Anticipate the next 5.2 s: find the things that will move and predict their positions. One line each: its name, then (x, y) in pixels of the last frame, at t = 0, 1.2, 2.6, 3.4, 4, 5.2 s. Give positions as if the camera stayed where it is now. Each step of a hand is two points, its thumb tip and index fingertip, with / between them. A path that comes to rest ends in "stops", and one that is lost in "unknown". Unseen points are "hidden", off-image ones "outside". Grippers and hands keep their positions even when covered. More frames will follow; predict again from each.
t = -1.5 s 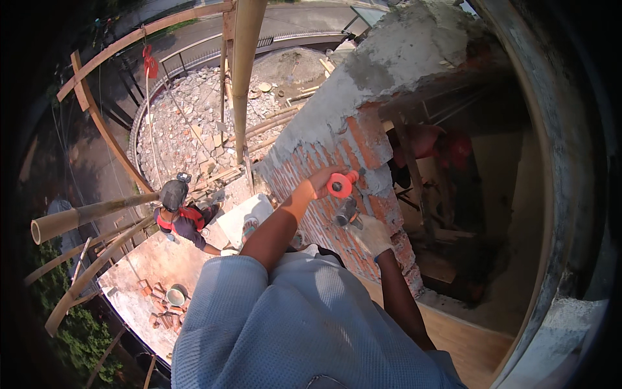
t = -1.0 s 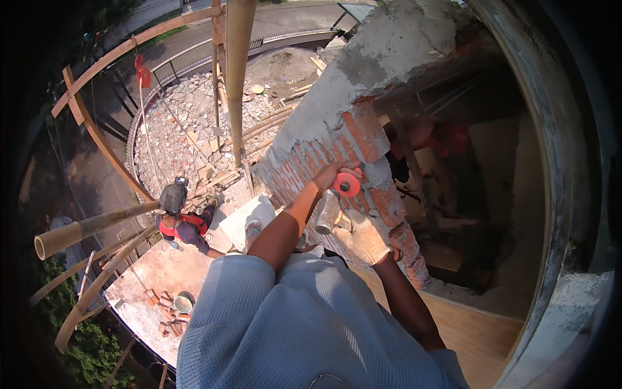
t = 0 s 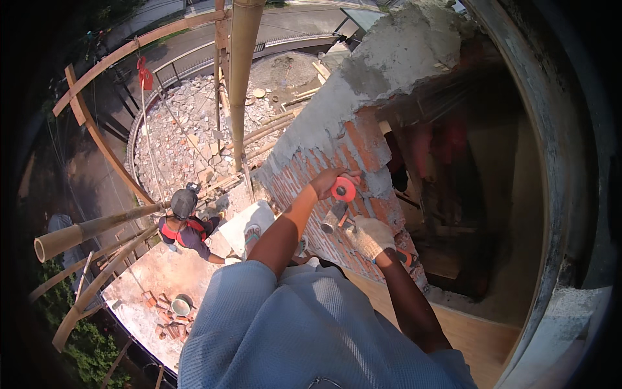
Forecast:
club hammer with black and orange handle: (350, 227) (335, 220) (331, 249) (342, 243) (347, 224) (347, 223)
right hand: (342, 236)/(352, 233) (328, 232)/(338, 226) (331, 245)/(340, 236) (340, 246)/(348, 238) (336, 232)/(349, 230) (334, 236)/(343, 230)

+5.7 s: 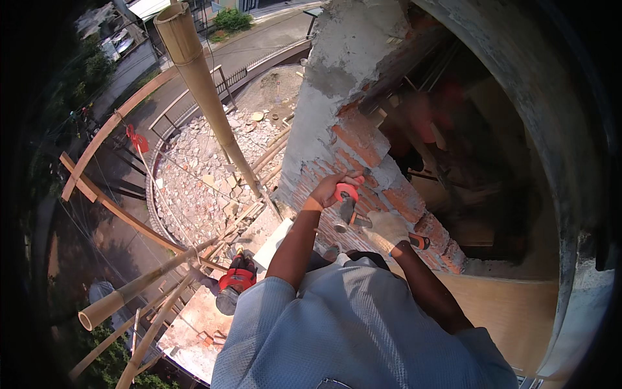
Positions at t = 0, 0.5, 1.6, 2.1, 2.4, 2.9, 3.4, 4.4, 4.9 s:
chisel with red hand guard: (347, 191) (346, 191) (343, 188) (345, 188) (344, 187) (353, 180) (359, 173) (359, 267) (331, 290)
club hammer with black and orange handle: (363, 222) (349, 241) (360, 223) (340, 237) (362, 225) (367, 239) (366, 261) (371, 272) (342, 282)
left hand: (344, 172)/(358, 186) (344, 170)/(356, 184) (335, 165)/(353, 180) (325, 164)/(354, 172) (330, 166)/(352, 171) (355, 180)/(349, 173) (353, 183)/(352, 178) (362, 257)/(370, 247) (323, 280)/(329, 272)
right hand: (350, 239)/(358, 234) (350, 244)/(355, 239) (352, 235)/(363, 232) (341, 241)/(349, 232) (358, 231)/(368, 226) (365, 248)/(373, 239) (370, 268)/(376, 261) (367, 253)/(366, 258) (388, 188)/(400, 166)

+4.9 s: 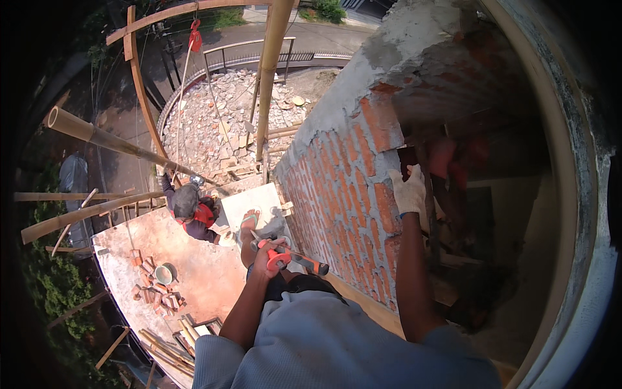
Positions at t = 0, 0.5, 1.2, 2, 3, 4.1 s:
chisel with red hand guard: (275, 258) (204, 302) (218, 314) (225, 304) (220, 310) (237, 295)
club hammer with black and orange handle: (290, 257) (210, 295) (226, 309) (231, 301) (226, 309) (238, 291)
red brick with mortar: (383, 122) (383, 122) (383, 122) (383, 122) (404, 180) (271, 229)
left hand: (273, 242)/(283, 240) (197, 292)/(193, 291) (211, 305)/(210, 302) (216, 290)/(223, 289) (217, 299)/(223, 297) (238, 289)/(240, 282)
right hand: (383, 179)/(404, 168) (373, 166)/(398, 150) (379, 170)/(397, 152) (390, 164)/(416, 143) (410, 203)/(433, 165) (272, 237)/(283, 214)

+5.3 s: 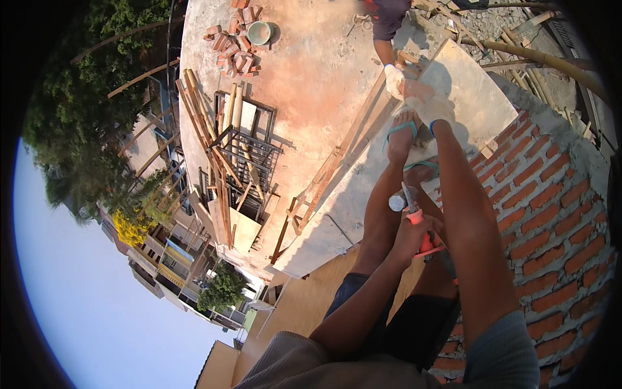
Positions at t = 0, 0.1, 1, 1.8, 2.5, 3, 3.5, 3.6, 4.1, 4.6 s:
chisel with red hand guard: (421, 233) (423, 234) (422, 236) (392, 212) (280, 226) (271, 246) (271, 248) (273, 250) (278, 250) (266, 235)
club hammer with black and orange handle: (420, 224) (422, 226) (417, 226) (412, 211) (298, 219) (287, 243) (289, 244) (292, 246) (291, 246) (284, 231)
red brick with mortar: (417, 91) (416, 91) (389, 87) (369, 129) hidden hidden hidden hidden hidden hidden
left hand: (433, 221)/(438, 227) (435, 221)/(440, 226) (430, 226)/(436, 226) (394, 190)/(410, 179) (269, 215)/(276, 200) (263, 237)/(266, 227) (263, 235)/(276, 212) (266, 237)/(279, 213) (271, 239)/(269, 226) (256, 226)/(263, 210)
right hand: (411, 102)/(435, 93) (410, 103)/(437, 91) (383, 109)/(400, 87) (523, 308)/(542, 297) unknown

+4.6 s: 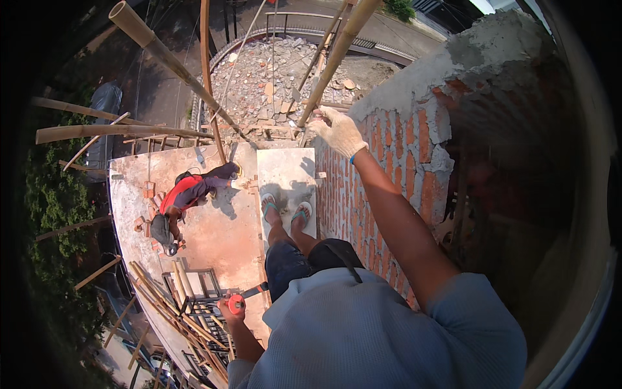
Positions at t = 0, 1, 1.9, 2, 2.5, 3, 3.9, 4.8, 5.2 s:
chisel with red hand guard: (235, 304) (223, 271) (236, 282) (235, 282) (235, 287) (241, 292) (236, 301) (234, 279) (256, 340)
club hammer with black and orange handle: (243, 296) (219, 264) (230, 270) (229, 269) (228, 275) (235, 283) (233, 285) (233, 279) (250, 335)
red brick with mortar: (431, 196) (431, 196) (431, 196) (431, 196) (431, 196) (431, 196) (429, 198) (331, 186) (288, 182)
left hand: (225, 298)/(225, 291) (228, 261)/(229, 258) (240, 274)/(241, 275) (239, 273)/(240, 274) (239, 278)/(240, 279) (246, 284)/(245, 286) (242, 290)/(240, 293) (242, 272)/(241, 273) (264, 338)/(266, 337)
right hand: (316, 127)/(320, 114) (420, 198)/(449, 188) (415, 206)/(445, 192) (415, 205)/(446, 191) (428, 170)/(458, 167) (430, 166)/(455, 160) (417, 182)/(439, 174) (339, 211)/(360, 187) (286, 195)/(300, 183)

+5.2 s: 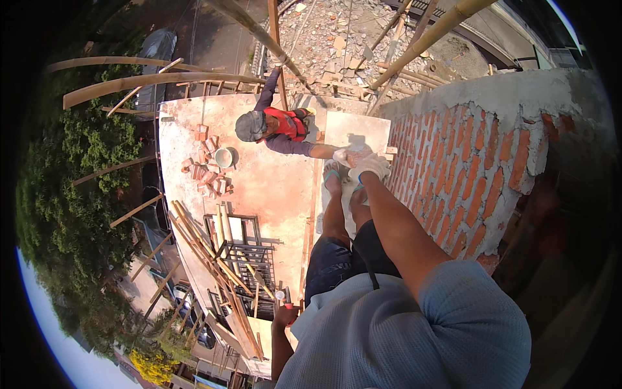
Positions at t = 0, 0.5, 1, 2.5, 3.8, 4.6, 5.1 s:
chisel with red hand guard: (289, 310) (284, 286) (281, 258) hidden (269, 278) (264, 226) (295, 211)
club hammer with black and orange handle: (284, 304) (282, 280) (279, 249) (307, 281) (269, 264) (269, 215) (299, 203)
red brick with mortar: (359, 155) (353, 150) (310, 154) hidden hidden hidden hidden
left hand: (297, 311)/(299, 309) (291, 290)/(288, 291) (289, 255)/(293, 254) (318, 296)/(316, 295) (285, 274)/(280, 275) (275, 223)/(278, 222) (303, 213)/(308, 207)
right hand: (356, 172)/(372, 160) (362, 160)/(379, 145) (520, 139)/(544, 148) (440, 30)/(440, 28) (507, 160)/(534, 160) (447, 233)/(459, 230) (475, 241)/(489, 238)

